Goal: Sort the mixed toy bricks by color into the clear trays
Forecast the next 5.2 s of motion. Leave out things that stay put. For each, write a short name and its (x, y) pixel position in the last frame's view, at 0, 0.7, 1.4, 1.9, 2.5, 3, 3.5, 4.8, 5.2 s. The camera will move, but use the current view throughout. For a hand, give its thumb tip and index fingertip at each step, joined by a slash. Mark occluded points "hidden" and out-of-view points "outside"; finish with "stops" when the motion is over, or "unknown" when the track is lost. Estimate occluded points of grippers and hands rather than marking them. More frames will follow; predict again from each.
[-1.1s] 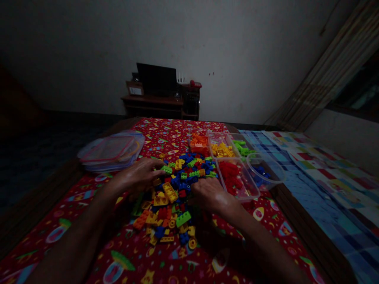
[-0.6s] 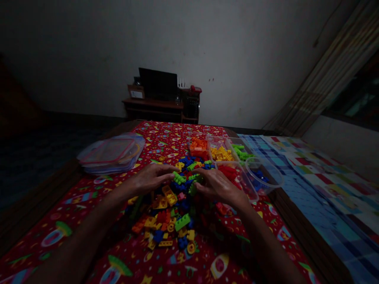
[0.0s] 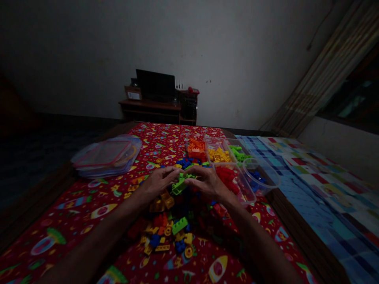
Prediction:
small green toy brick: hidden hidden hidden (189, 169) (188, 170) (205, 155) hidden hidden hidden
left hand: (183, 172)/(185, 175) (175, 168)/(176, 171) (156, 184)/(167, 176) (160, 176)/(163, 171) (148, 179)/(157, 173) (152, 174)/(159, 173) (155, 173)/(160, 173) (153, 184)/(164, 174) (162, 176)/(168, 172)
right hand: (184, 182)/(182, 178) (245, 143)/(246, 145) (187, 180)/(182, 178) (195, 170)/(193, 170) (194, 177)/(188, 170) (208, 157)/(205, 153) (246, 147)/(246, 146) (191, 165)/(186, 162) (196, 172)/(190, 165)

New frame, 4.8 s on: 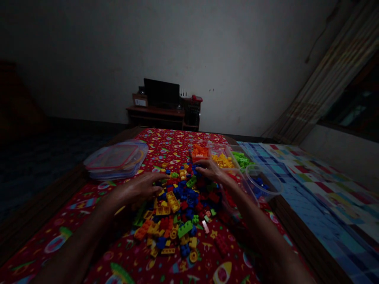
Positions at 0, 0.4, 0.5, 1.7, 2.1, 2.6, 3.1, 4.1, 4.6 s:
blue toy brick: hidden (201, 173) (200, 176) (263, 163) hidden hidden hidden hidden hidden
blue toy brick: hidden hidden hidden hidden hidden (186, 194) (185, 183) hidden hidden
left hand: (160, 187)/(170, 178) (169, 179)/(174, 176) (169, 180)/(175, 177) (183, 178)/(182, 179) (180, 175)/(178, 175) (181, 196)/(186, 192) (189, 186)/(185, 182) (166, 175)/(165, 170) (166, 234)/(157, 196)
right hand: (196, 170)/(191, 167) (201, 176)/(195, 170) (200, 182)/(193, 173) (259, 166)/(255, 163) (238, 162)/(231, 159) (193, 201)/(191, 190) (191, 192)/(186, 182) (242, 162)/(238, 158) (189, 190)/(192, 176)

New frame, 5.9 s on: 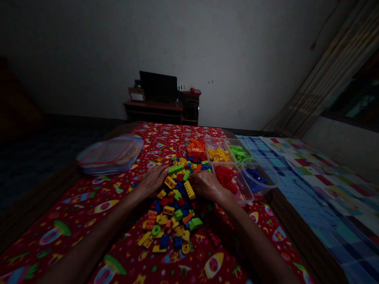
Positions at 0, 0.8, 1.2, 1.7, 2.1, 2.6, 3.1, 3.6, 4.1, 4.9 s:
long green toy brick: (176, 168) hidden hidden hidden (176, 171) (168, 161) (156, 155) (156, 155) (169, 158) (183, 177)
left hand: (167, 170)/(169, 168) (177, 176)/(179, 173) (177, 176)/(181, 171) (178, 176)/(182, 172) (203, 234)/(210, 220) (177, 183)/(181, 182) (165, 166)/(168, 162) (154, 161)/(154, 155) (168, 163)/(168, 162) (176, 172)/(180, 174)
right hand: (195, 185)/(192, 182) (193, 183)/(192, 183) (209, 163)/(205, 164) (219, 162)/(214, 164) (219, 163)/(216, 161) (204, 180)/(196, 172) (195, 177)/(189, 170) (198, 177)/(191, 168) (194, 179)/(187, 169) (199, 159)/(199, 163)

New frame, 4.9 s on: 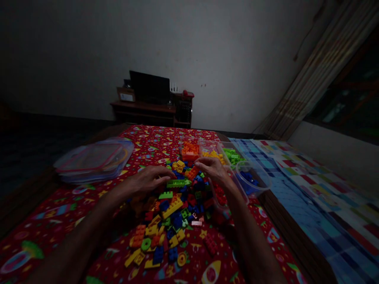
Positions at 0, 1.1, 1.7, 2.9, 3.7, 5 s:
long yellow toy brick: (173, 207) (173, 207) (173, 207) (170, 182) (208, 152) hidden
left hand: (170, 178)/(174, 180) (164, 180)/(169, 175) (174, 204)/(171, 194) (172, 171)/(176, 167) (166, 172)/(171, 168) (164, 178)/(164, 175)
right hand: (194, 164)/(195, 167) (178, 185)/(174, 180) (187, 176)/(185, 179) (175, 183)/(170, 177) (211, 154)/(212, 157) (189, 187)/(180, 182)

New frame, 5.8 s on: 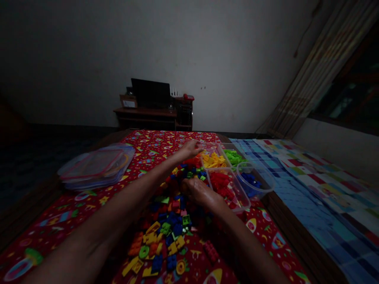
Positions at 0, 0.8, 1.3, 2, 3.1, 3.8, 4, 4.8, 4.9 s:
small yellow toy brick: hidden hidden (158, 179) (191, 149) hidden hidden hidden hidden hidden
yellow toy brick: hidden hidden (185, 183) (183, 187) (208, 161) hidden hidden hidden hidden
orange toy brick: (208, 208) (208, 208) (208, 208) (208, 208) (208, 208) (208, 208) (208, 208) (199, 203) (198, 197)
left hand: (203, 150)/(202, 147) (143, 196)/(146, 184) (161, 178)/(162, 170) (196, 150)/(191, 149) (148, 179)/(152, 175) (158, 183)/(161, 175) (160, 183)/(164, 174) (152, 207)/(162, 192) (148, 212)/(156, 192)
right hand: (188, 192)/(185, 192) (187, 192)/(186, 195) (190, 188)/(184, 187) (188, 190)/(185, 190) (207, 165)/(208, 169) (190, 183)/(187, 183) (201, 191)/(196, 194) (200, 200)/(196, 204) (198, 194)/(197, 200)

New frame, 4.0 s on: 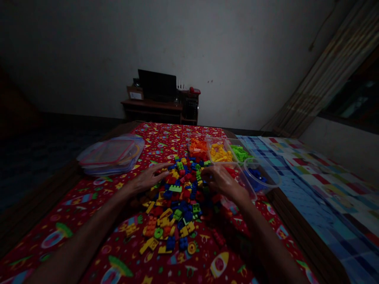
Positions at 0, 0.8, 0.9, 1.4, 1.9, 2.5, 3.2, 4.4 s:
orange toy brick: (216, 199) (209, 193) (207, 188) hidden hidden hidden hidden hidden
left hand: (171, 173)/(173, 165) (164, 195)/(172, 182) (159, 198)/(166, 182) (162, 198)/(169, 185) (147, 221)/(154, 184) (171, 186)/(176, 167) (163, 173)/(165, 169) (173, 162)/(173, 156)
right hand: (210, 183)/(205, 185) (210, 190)/(206, 194) (208, 184)/(206, 190) (201, 133)/(202, 140) (213, 206)/(204, 195) (190, 203)/(185, 188) (197, 171)/(195, 169) (198, 144)/(198, 142)

